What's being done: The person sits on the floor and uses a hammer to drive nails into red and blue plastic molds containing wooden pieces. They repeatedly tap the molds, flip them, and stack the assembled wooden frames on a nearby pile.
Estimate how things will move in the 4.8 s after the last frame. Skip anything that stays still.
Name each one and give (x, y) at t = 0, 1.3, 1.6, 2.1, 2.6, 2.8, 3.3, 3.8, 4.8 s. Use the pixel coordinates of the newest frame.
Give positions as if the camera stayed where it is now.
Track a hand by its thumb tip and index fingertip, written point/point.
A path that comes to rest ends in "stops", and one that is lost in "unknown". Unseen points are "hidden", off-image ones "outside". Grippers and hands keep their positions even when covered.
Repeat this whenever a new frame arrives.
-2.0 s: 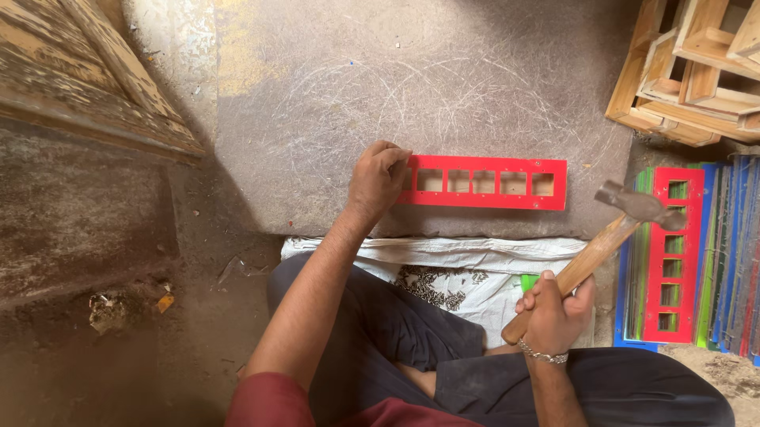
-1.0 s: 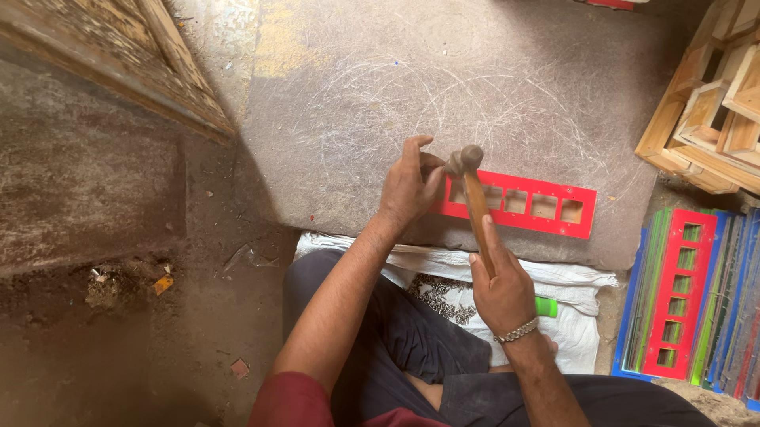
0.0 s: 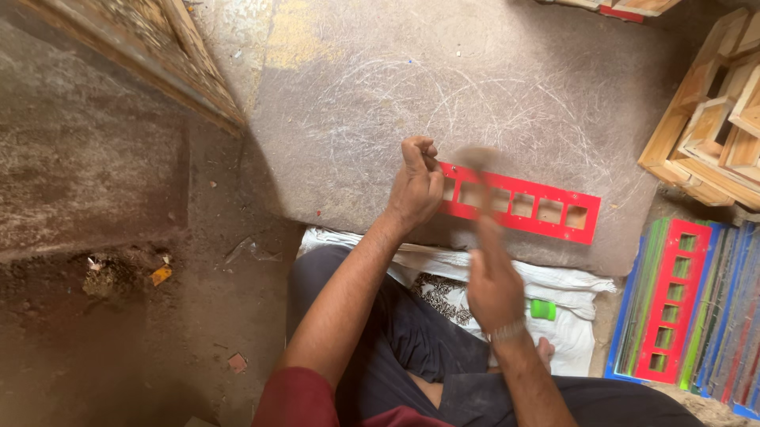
ball-peen hammer with wooden handle: (487, 213) (566, 303) (563, 308) (563, 307) (559, 316) (552, 313) (547, 321) (555, 312) (579, 299)
wooden box with red six-hole plate: (515, 204) (477, 177) (471, 175) (462, 192) (457, 196) stops
left hand: (433, 168)/(427, 140) (486, 279)/(496, 235) (495, 226)/(537, 183) (510, 251)/(543, 185) (449, 329)/(456, 322) (450, 325)/(453, 319) (480, 297)/(474, 304) (503, 230)/(504, 227) (527, 203)/(527, 198)
right hand: (480, 247)/(500, 215) (535, 327)/(578, 299) (535, 326)/(578, 301) (535, 328)/(577, 303) (530, 332)/(570, 307) (525, 331)/(564, 308) (523, 331)/(565, 309) (529, 328)/(568, 304) (546, 335)/(586, 310)

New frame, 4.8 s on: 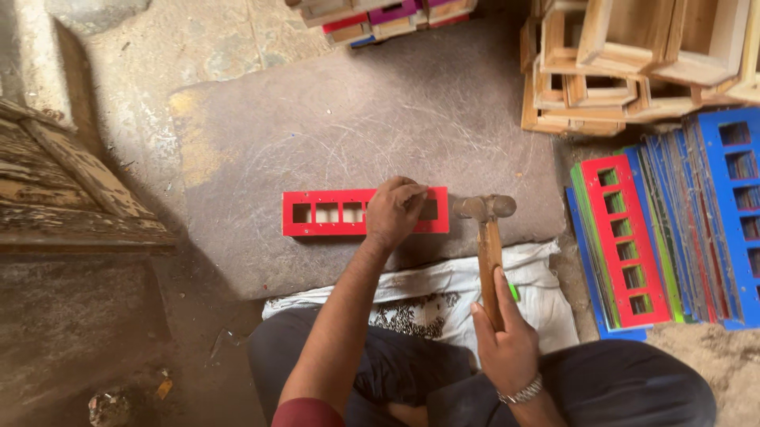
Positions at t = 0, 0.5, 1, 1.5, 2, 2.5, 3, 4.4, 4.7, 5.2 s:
ball-peen hammer with wooden handle: (490, 261) (462, 236) (458, 228) (458, 229) (460, 230) (458, 231) (456, 217) (528, 287) (529, 293) (532, 304)
wooden box with red six-hole plate: (366, 211) (365, 214) (364, 213) (365, 213) (364, 208) (367, 210) (366, 210) (420, 214) (447, 214) (448, 229)
left hand: (422, 196)/(422, 192) (420, 194)/(403, 170) (420, 193)/(397, 168) (420, 194)/(397, 162) (419, 193)/(391, 155) (401, 189)/(388, 160) (401, 188)/(389, 158) (363, 254)/(344, 188) (387, 268)/(372, 197) (394, 286)/(368, 251)
right hand: (476, 305)/(500, 269) (461, 277)/(468, 234) (461, 271)/(467, 230) (461, 274)/(466, 231) (460, 270)/(466, 228) (454, 261)/(459, 233) (456, 260)/(461, 219) (505, 293)/(537, 268) (509, 301)/(544, 277) (508, 320)/(552, 294)

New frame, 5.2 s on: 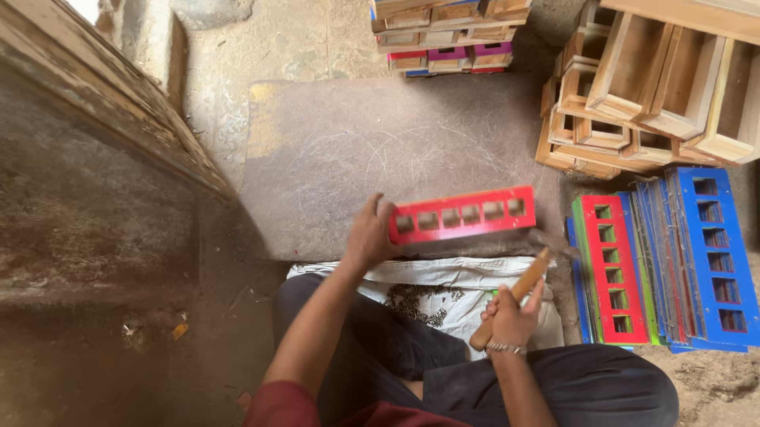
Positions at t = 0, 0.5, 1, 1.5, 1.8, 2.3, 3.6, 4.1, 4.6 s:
ball-peen hammer with wooden handle: (525, 282) (452, 268) (444, 264) (519, 287) (520, 280) (525, 278) (525, 266) (486, 243) (446, 209)
wooden box with red six-hole plate: (460, 217) (465, 224) (465, 228) (462, 206) (462, 206) (462, 206) (467, 197) stops
left hand: (408, 251)/(393, 215) (401, 242)/(379, 213) (401, 242)/(377, 210) (422, 275)/(416, 266) (431, 315)/(436, 308) (442, 310)/(440, 307) (413, 184)/(413, 182) (413, 186)/(413, 181) (405, 182)/(394, 158)
right hand: (503, 291)/(542, 279) (447, 304)/(464, 265) (438, 305)/(454, 263) (498, 292)/(532, 274) (503, 284)/(536, 271) (505, 282)/(540, 272) (505, 270)/(541, 258) (470, 273)/(497, 242) (442, 247)/(453, 211)

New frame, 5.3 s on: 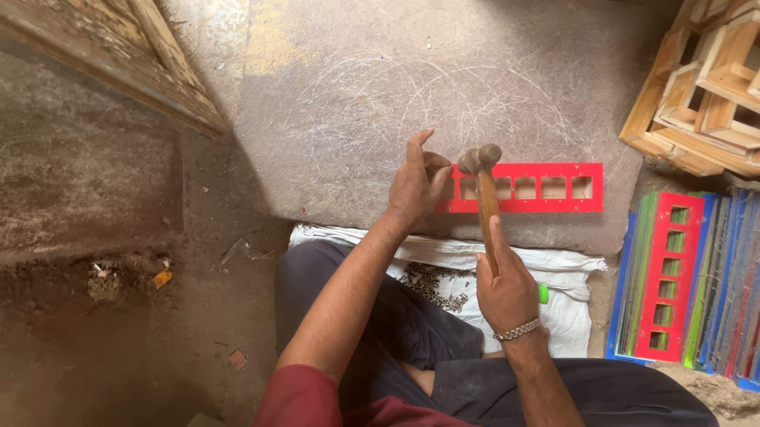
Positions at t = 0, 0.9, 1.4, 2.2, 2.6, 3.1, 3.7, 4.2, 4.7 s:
ball-peen hammer with wooden handle: (489, 213) (616, 269) (503, 223) (575, 303) (568, 309) (701, 421) (618, 367) (626, 374) (657, 398)
wooden box with red six-hole plate: (517, 187) (516, 191) (517, 191) (500, 196) (510, 209) (538, 228) (537, 230) (543, 225) (546, 220)
left hand: (444, 170)/(427, 131) (426, 172)/(419, 129) (426, 171)/(419, 136) (431, 186)/(414, 182) (531, 252)/(527, 173) (560, 292)/(549, 232) (564, 298)/(550, 238) (564, 291)/(547, 227) (565, 287)/(551, 226)
right hand: (479, 259)/(498, 217) (521, 266)/(566, 252) (475, 253)/(497, 224) (543, 310)/(595, 296) (538, 315)/(586, 300) (611, 423)/outside (556, 399)/(611, 383) (560, 387)/(624, 375) (582, 415)/(664, 414)

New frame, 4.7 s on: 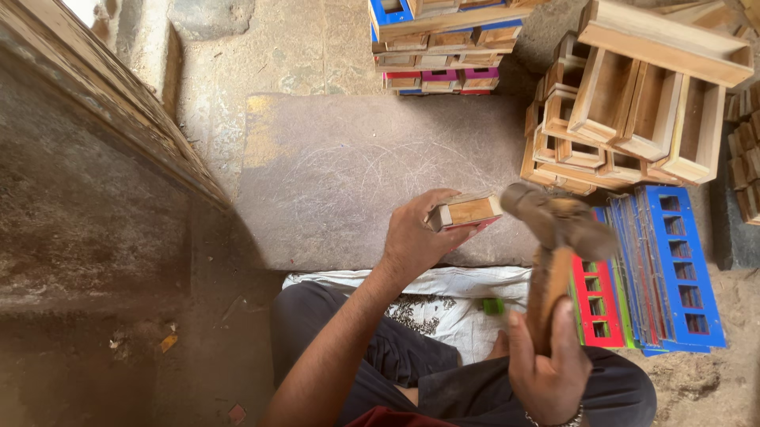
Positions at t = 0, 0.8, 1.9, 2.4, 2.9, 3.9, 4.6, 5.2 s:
ball-peen hammer with wooden handle: (550, 288) (535, 260) (513, 262) hidden hidden (502, 238) (505, 240) (488, 278)
wooden box with red six-hole plate: (468, 213) (385, 212) outside outside outside hidden hidden hidden
long open wooden tray frame: (666, 42) (666, 42) (666, 42) (666, 42) (666, 42) (680, 17) (447, 172) (382, 210)
left hand: (475, 231)/(456, 195) (328, 205)/(326, 210) (437, 27)/(410, 10) outside outside (638, 41)/(645, 18) (461, 183)/(454, 171) (372, 208)/(368, 201)
right hand: (512, 321)/(557, 298) (510, 293)/(547, 262) (485, 254)/(504, 250) unknown

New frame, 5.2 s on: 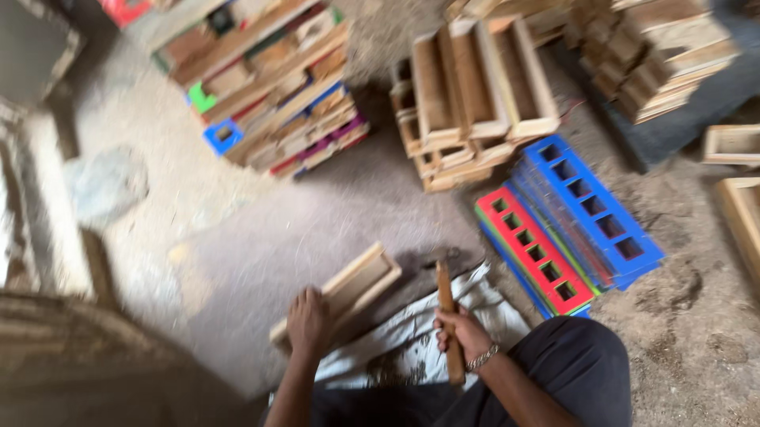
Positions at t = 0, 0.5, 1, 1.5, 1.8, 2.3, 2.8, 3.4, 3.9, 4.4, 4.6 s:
ball-peen hammer with wooden handle: (448, 308) (416, 267) (418, 290) (408, 344) (374, 335) (384, 324) (462, 269) stops
long open wooden tray frame: (337, 294) (329, 297) (324, 297) (356, 284) (362, 272) (369, 271) (350, 296) (361, 302) (367, 300) (354, 301) (356, 306)
blue six-hole plastic plate: (591, 203) (591, 203) (591, 203) (591, 203) (591, 203) (591, 203) (591, 203) (589, 202) (591, 192) (403, 286) (377, 295)
left hand: (325, 299)/(319, 294) (326, 304)/(320, 292) (324, 313)/(316, 289) (323, 329)/(308, 311) (335, 324)/(324, 310) (337, 323)/(332, 315) (305, 328)/(294, 329) (348, 331)/(349, 325) (353, 327)/(354, 319) (296, 319)/(292, 320) (298, 325)/(298, 322)
right hand: (437, 308)/(441, 308) (419, 307)/(429, 276) (420, 330)/(430, 319) (409, 375)/(413, 353) (368, 364)/(375, 340) (389, 356)/(397, 337) (447, 279)/(457, 274) (582, 239)/(603, 223) (594, 240)/(611, 245) (418, 303)/(420, 286) (386, 304)/(383, 286)

